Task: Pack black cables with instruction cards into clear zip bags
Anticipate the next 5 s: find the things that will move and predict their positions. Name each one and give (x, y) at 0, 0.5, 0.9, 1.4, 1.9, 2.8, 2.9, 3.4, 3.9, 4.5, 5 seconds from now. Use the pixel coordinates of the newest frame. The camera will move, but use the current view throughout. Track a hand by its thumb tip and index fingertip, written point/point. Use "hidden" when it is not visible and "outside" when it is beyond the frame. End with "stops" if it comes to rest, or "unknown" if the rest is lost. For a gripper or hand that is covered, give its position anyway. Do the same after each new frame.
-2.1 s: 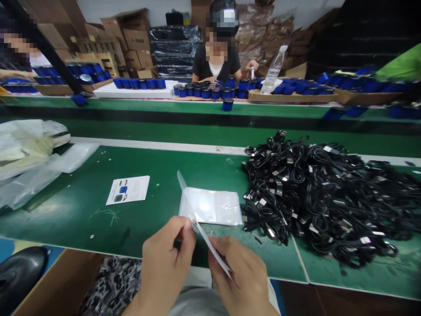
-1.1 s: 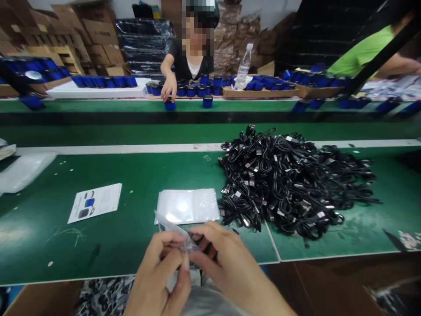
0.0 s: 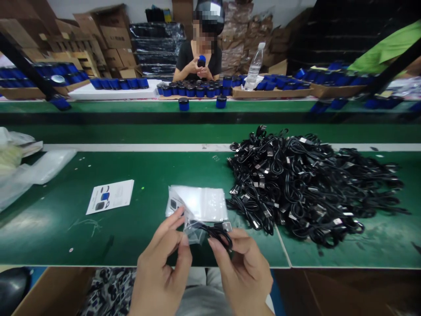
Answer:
clear zip bag: (186, 217) (190, 221) (184, 256) (188, 259) (193, 259) (175, 292) (165, 294) hidden hidden hidden hidden
folded instruction card: (179, 206) (184, 212) (177, 252) (184, 263) (192, 263) hidden hidden hidden hidden hidden hidden
coiled black cable: (214, 233) (194, 228) (181, 256) (186, 268) (194, 264) (174, 294) (160, 301) hidden hidden hidden hidden
stack of instruction cards: (111, 197) (111, 197) (111, 197) (111, 197) (111, 197) (111, 197) (111, 197) (111, 197) (109, 202) (104, 204) (103, 205)
left hand: (183, 240)/(186, 252) (192, 253)/(199, 265) (197, 266)/(191, 231) (181, 240)/(188, 239) (178, 245)/(183, 254) (169, 265)/(176, 280) (155, 276)/(157, 291) (93, 209)/(87, 191) (105, 204)/(105, 189) (105, 206)/(105, 193) (102, 206)/(105, 192)
right hand: (215, 240)/(220, 250) (207, 243)/(195, 240) (202, 254)/(193, 278) (208, 245)/(205, 261) (209, 243)/(205, 255) (182, 267)/(182, 279) (182, 255)/(180, 247) (170, 232)/(157, 216) (149, 221)/(142, 210) (120, 199)/(125, 189) (122, 205)/(121, 189)

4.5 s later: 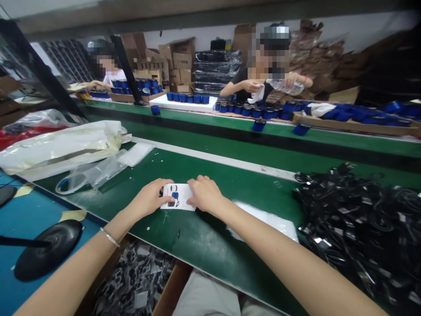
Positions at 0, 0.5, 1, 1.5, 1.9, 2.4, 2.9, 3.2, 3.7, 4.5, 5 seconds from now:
stack of instruction cards: (178, 196) (178, 197) (179, 204) (210, 243) (225, 276) (242, 272) (246, 271) (248, 266) (247, 268) (244, 276) (262, 200)
left hand: (174, 197)/(174, 186) (173, 196)/(175, 185) (171, 203)/(163, 190) (193, 235)/(189, 221) (216, 251)/(219, 246) (232, 253)/(238, 260) (257, 283)/(248, 297) (264, 281)/(258, 291) (260, 282)/(253, 287) (250, 274)/(246, 298) (251, 209)/(259, 183)
right hand: (188, 195)/(190, 187) (189, 201)/(189, 187) (196, 207)/(190, 200) (227, 248)/(218, 249) (247, 294)/(231, 287) (261, 274)/(273, 298) (267, 276)/(285, 299) (271, 281)/(267, 279) (269, 273)/(278, 299) (275, 284)/(270, 309) (274, 204)/(259, 188)

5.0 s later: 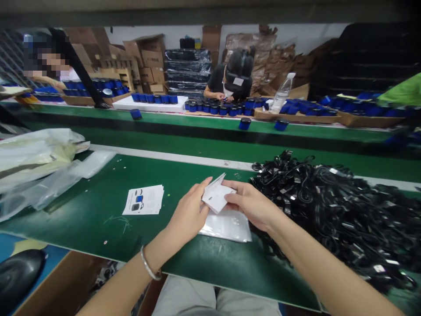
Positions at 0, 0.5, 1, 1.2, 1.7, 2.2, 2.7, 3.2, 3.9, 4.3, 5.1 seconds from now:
stack of instruction cards: (218, 194) (220, 185) stops
stack of instruction cards: (143, 200) (145, 201) (148, 209) (155, 219) (183, 253) (183, 261) (189, 290) (197, 282) (201, 271) (208, 265) (211, 270)
left hand: (206, 205)/(213, 179) (148, 202)/(149, 187) (147, 212)/(147, 202) (153, 220)/(153, 215) (169, 253)/(168, 233) (148, 259)/(158, 245) (176, 264)/(184, 266) unknown
right hand: (222, 197)/(211, 184) (223, 179)/(222, 170) (173, 207)/(176, 183) (166, 221)/(162, 221) (193, 261)/(200, 236) (197, 275)/(183, 272) (209, 296)/(199, 294) (209, 279)/(223, 302) (212, 285)/(216, 271) (216, 277)/(218, 299) (233, 277)/(239, 295)

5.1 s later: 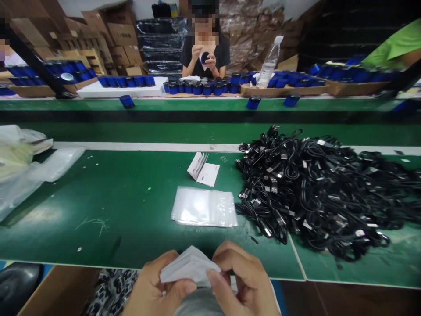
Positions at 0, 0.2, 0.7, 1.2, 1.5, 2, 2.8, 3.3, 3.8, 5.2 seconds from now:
stack of instruction cards: (189, 267) (187, 265) (190, 225) (220, 179) (208, 171) (209, 174) stops
clear zip bag: hidden hidden hidden hidden hidden (201, 207) (200, 213) (186, 241) (182, 247) (183, 242)
left hand: (196, 277)/(188, 284) (194, 274)/(186, 285) (191, 234)/(190, 225) (184, 199)/(182, 166) (194, 183)/(200, 158) (191, 205)/(192, 182) (195, 244)/(197, 212) (182, 251)/(195, 248) (191, 268)/(200, 254) (199, 260)/(199, 279)
right hand: (213, 272)/(219, 290) (211, 272)/(214, 287) (224, 232)/(212, 208) (224, 180)/(212, 166) (208, 163)/(210, 157) (216, 216)/(209, 197) (214, 221)/(206, 222) (214, 241)/(210, 260) (192, 260)/(196, 271) (210, 266)/(204, 276)

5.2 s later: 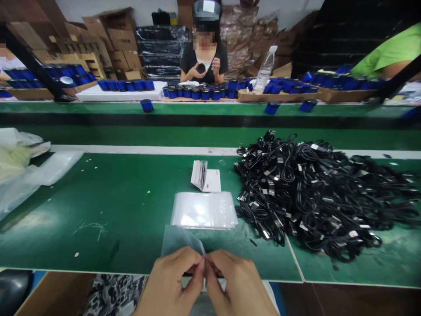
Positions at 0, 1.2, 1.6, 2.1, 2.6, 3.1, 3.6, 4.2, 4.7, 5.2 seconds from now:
clear zip bag: (184, 246) (184, 242) (163, 221) (178, 212) (184, 238) (191, 244) (188, 265) (183, 243) (186, 243) (182, 242)
folded instruction card: hidden (216, 204) (178, 278) (200, 267) (215, 269) (203, 259) (183, 263) (178, 239) stops
coiled black cable: hidden hidden hidden hidden hidden hidden hidden (224, 260) (270, 212) (237, 250)
left hand: (200, 264)/(199, 283) (171, 241)/(171, 262) (159, 228)/(161, 244) (176, 239)/(177, 247) (196, 264)/(199, 264) (195, 273)/(202, 275) (202, 290)/(209, 313) (197, 257)/(201, 263) (206, 252)/(199, 255) (199, 249)/(202, 260)
right hand: (210, 269)/(204, 279) (219, 196)/(226, 209) (179, 278)/(185, 246) (208, 272)/(197, 279) (225, 290)/(217, 297) (221, 284)/(234, 309) (205, 269)/(203, 278) (238, 258)/(228, 252) (265, 212)/(263, 205) (236, 247)/(231, 248)

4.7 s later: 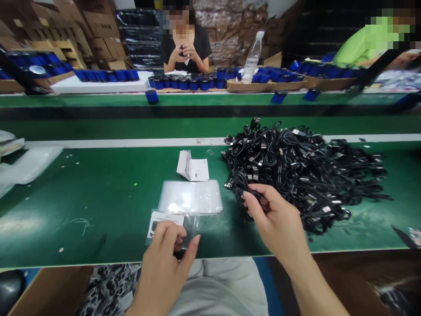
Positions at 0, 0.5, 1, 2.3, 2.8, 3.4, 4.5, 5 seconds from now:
clear zip bag: (172, 230) (168, 230) (172, 230) (180, 237) (185, 251) (198, 255) (187, 272) hidden
folded instruction card: (165, 226) (164, 226) (165, 226) (172, 228) (180, 250) (196, 257) (185, 274) hidden
coiled black cable: (251, 195) (219, 231) (205, 249) (187, 242) (180, 253) (200, 256) (187, 272) hidden
left hand: (192, 236)/(185, 240) (186, 235)/(188, 245) (185, 249)/(191, 251) (187, 265)/(198, 276) (193, 253)/(187, 259) (181, 241)/(186, 250) (185, 247)/(191, 257) unknown
right hand: (247, 194)/(245, 189) (218, 229)/(214, 230) (204, 248)/(200, 253) (202, 248)/(200, 248) (198, 257)/(196, 242) (211, 240)/(211, 254) (195, 249)/(193, 261) (197, 213)/(189, 203)

